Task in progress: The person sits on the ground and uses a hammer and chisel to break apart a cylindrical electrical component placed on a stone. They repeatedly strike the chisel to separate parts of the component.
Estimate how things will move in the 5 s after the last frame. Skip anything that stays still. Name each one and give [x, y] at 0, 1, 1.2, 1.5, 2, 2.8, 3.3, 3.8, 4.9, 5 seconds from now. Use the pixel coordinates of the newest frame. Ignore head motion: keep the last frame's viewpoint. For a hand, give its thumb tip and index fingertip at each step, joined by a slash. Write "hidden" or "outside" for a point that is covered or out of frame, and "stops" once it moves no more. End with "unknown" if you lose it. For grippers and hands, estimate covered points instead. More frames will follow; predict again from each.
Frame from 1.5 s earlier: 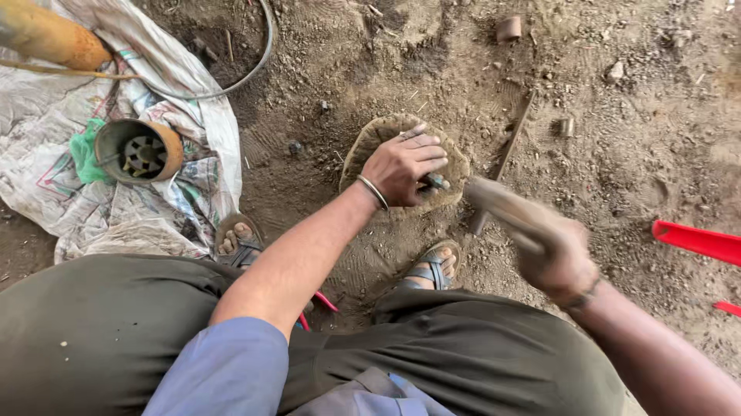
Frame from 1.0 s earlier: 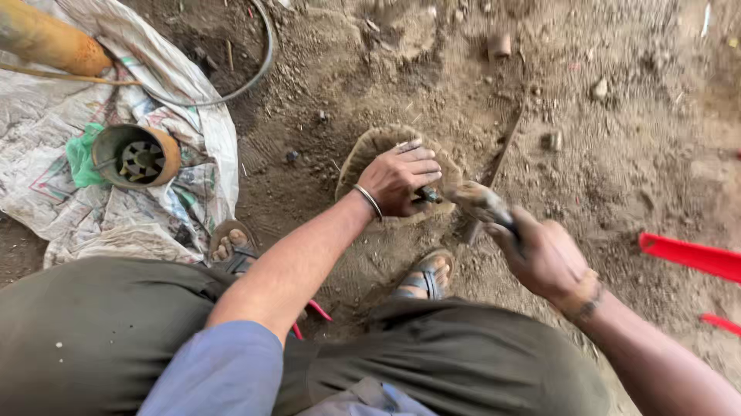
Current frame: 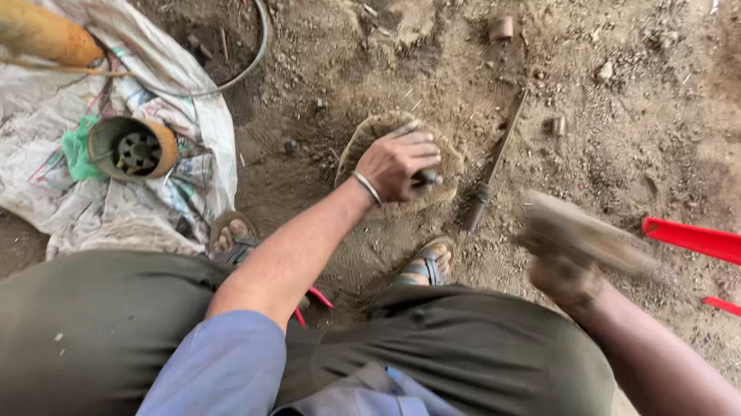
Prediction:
ball-peen hammer: [567, 248] [512, 218] [523, 208] [520, 242] [510, 262] [505, 260] [504, 260] [510, 287] stops
teal metal chisel: [426, 178] [428, 178] [410, 161] [381, 141] [376, 132] [376, 127] [380, 139] [379, 140] [360, 127] [362, 127]
cylindrical motor stator with copper windings: [408, 176] [409, 174] [400, 170] [390, 148] [391, 148] [392, 143] [395, 149] [394, 150] [376, 150] [400, 140]
left hand: [437, 183]/[440, 163] [437, 170]/[443, 159] [432, 153]/[432, 145] [398, 115]/[405, 121] [384, 102]/[395, 113] [380, 94]/[394, 104] [388, 111]/[398, 119] [387, 112]/[396, 119] [396, 128]/[395, 121] [399, 130]/[398, 120]
right hand: [542, 209]/[550, 199] [498, 223]/[501, 223] [515, 218]/[513, 228] [512, 243]/[521, 244] [501, 260]/[507, 259] [497, 260]/[504, 261] [496, 262]/[508, 255] [480, 212]/[480, 203] [355, 130]/[363, 119] [361, 139]/[360, 120]

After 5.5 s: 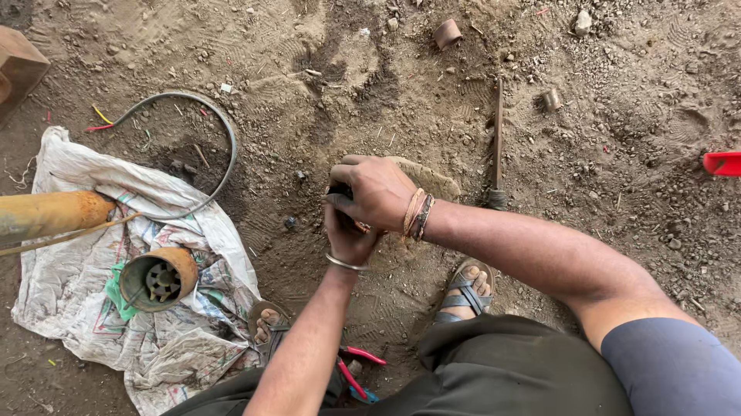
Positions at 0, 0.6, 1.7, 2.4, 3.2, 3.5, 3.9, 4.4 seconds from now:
teal metal chisel: [342, 196] hidden [377, 223] [473, 225] [463, 216] [462, 213] [471, 207] [470, 208]
cylindrical motor stator with copper windings: [365, 214] [378, 195] [374, 199] [397, 199] [407, 211] [412, 215] [409, 215] [389, 202]
left hand: [387, 216]/[352, 180] [382, 196]/[359, 185] [396, 215]/[348, 185] [410, 213]/[402, 198] [432, 248]/[431, 223] [436, 240]/[438, 217] [425, 226]/[400, 193] [399, 210]/[388, 183]
right hand: [329, 203]/[341, 190] [339, 215]/[336, 200] [369, 258]/[353, 242] [489, 217]/[494, 209] [467, 219]/[475, 206] [467, 221]/[474, 202] [475, 213]/[486, 195] [466, 208]/[477, 194]

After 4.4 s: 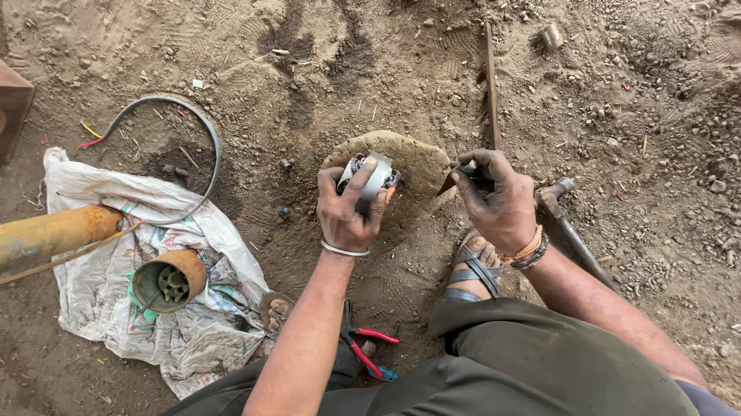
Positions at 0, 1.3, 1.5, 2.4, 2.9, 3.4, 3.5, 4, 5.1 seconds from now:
ball-peen hammer: [574, 239] [574, 239] [574, 239] [574, 239] [574, 239] [548, 217] [549, 216] [535, 236] [508, 225]
teal metal chisel: [459, 176] [386, 189] [387, 186] [382, 186] [388, 184] [394, 185] [393, 188] [358, 162] [385, 177]
left hand: [381, 188]/[367, 160] [356, 180]/[359, 159] [364, 178]/[373, 160] [392, 186]/[390, 164] [394, 184]/[392, 165] [395, 185]/[390, 162] [395, 187]/[390, 162] [375, 168]/[369, 151] [396, 179]/[387, 164]
right hand: [455, 176]/[464, 159] [394, 194]/[392, 176] [391, 192]/[389, 174] [388, 197]/[381, 174] [470, 169]/[473, 138] [546, 222]/[566, 207] [546, 219]/[562, 211] [526, 240]/[531, 227] [494, 227]/[491, 213]

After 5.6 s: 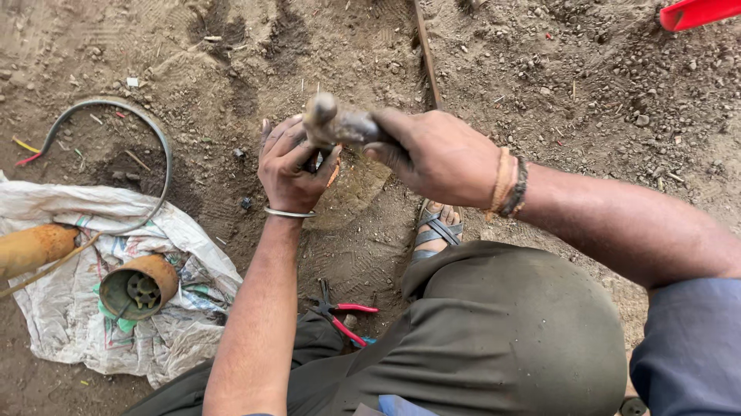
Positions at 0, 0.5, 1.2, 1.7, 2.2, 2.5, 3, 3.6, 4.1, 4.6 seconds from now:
ball-peen hammer: [370, 131] [386, 125] [402, 103] [453, 59] [433, 90] [460, 38] [389, 135] [473, 62] [392, 140] [430, 127]
teal metal chisel: [315, 157] [325, 155] [330, 143] [333, 145] [330, 145] [333, 144] [328, 146] [333, 147] [328, 151] [334, 151]
right hand: [377, 154]/[383, 129] [394, 156]/[394, 133] [412, 118]/[415, 114] [456, 98]/[443, 81] [419, 114]/[410, 110] [457, 78]/[447, 81] [407, 122]/[421, 122] [438, 101]/[442, 105] [400, 134]/[412, 129] [425, 140]/[434, 134]

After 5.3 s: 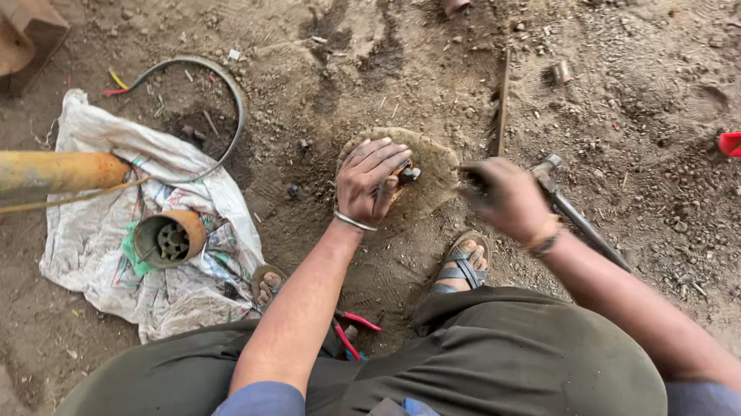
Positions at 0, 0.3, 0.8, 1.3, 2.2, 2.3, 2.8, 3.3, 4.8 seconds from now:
teal metal chisel: [408, 173] [402, 168] [410, 165] [411, 174] [433, 156] [478, 121] [421, 178] [411, 177] [393, 185]
left hand: [397, 176]/[407, 151] [392, 173]/[406, 148] [387, 158]/[405, 143] [385, 160]/[405, 149] [380, 165]/[402, 150] [378, 164]/[401, 151] [374, 167]/[398, 154] [374, 169]/[396, 158] [394, 185]/[403, 147]
right hand: [461, 197]/[467, 175] [407, 185]/[410, 169] [412, 173]/[418, 164] [409, 190]/[413, 179] [448, 148]/[456, 147] [490, 119]/[504, 120] [435, 177]/[443, 170] [419, 180]/[429, 171] [394, 196]/[406, 188]

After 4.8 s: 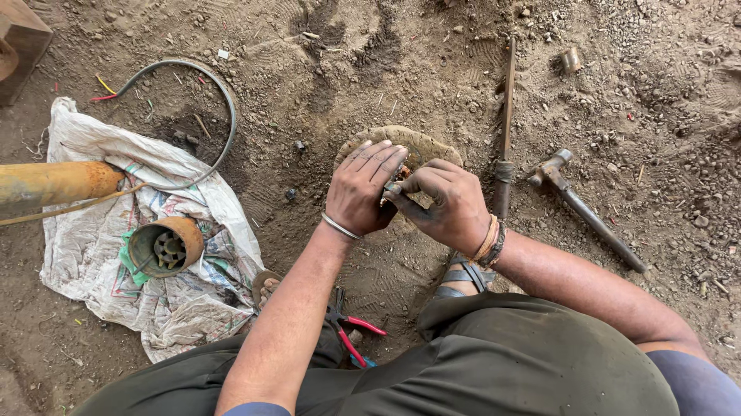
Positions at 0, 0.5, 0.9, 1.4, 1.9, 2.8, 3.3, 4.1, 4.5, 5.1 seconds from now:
ball-peen hammer: [586, 213] [568, 191] [562, 189] [491, 194] [537, 189] [470, 193] [462, 179] [469, 169] [466, 159] [467, 173]
teal metal chisel: [393, 190] [387, 188] [393, 184] [400, 178] [406, 176] [401, 174] [405, 178] [402, 176] [399, 169] [399, 170]
left hand: [395, 187]/[403, 147] [399, 180]/[402, 153] [398, 181]/[400, 153] [401, 180]/[402, 150] [406, 177]/[404, 150] [401, 176]/[399, 150] stops
right hand: [394, 201]/[407, 193] [543, 192]/[569, 172] [554, 197]/[562, 200] [500, 220]/[503, 204] [486, 197]/[496, 201] [476, 200]/[493, 189] [487, 187]/[500, 178] [486, 184]/[505, 178] [487, 180]/[510, 181] [447, 194]/[463, 195]

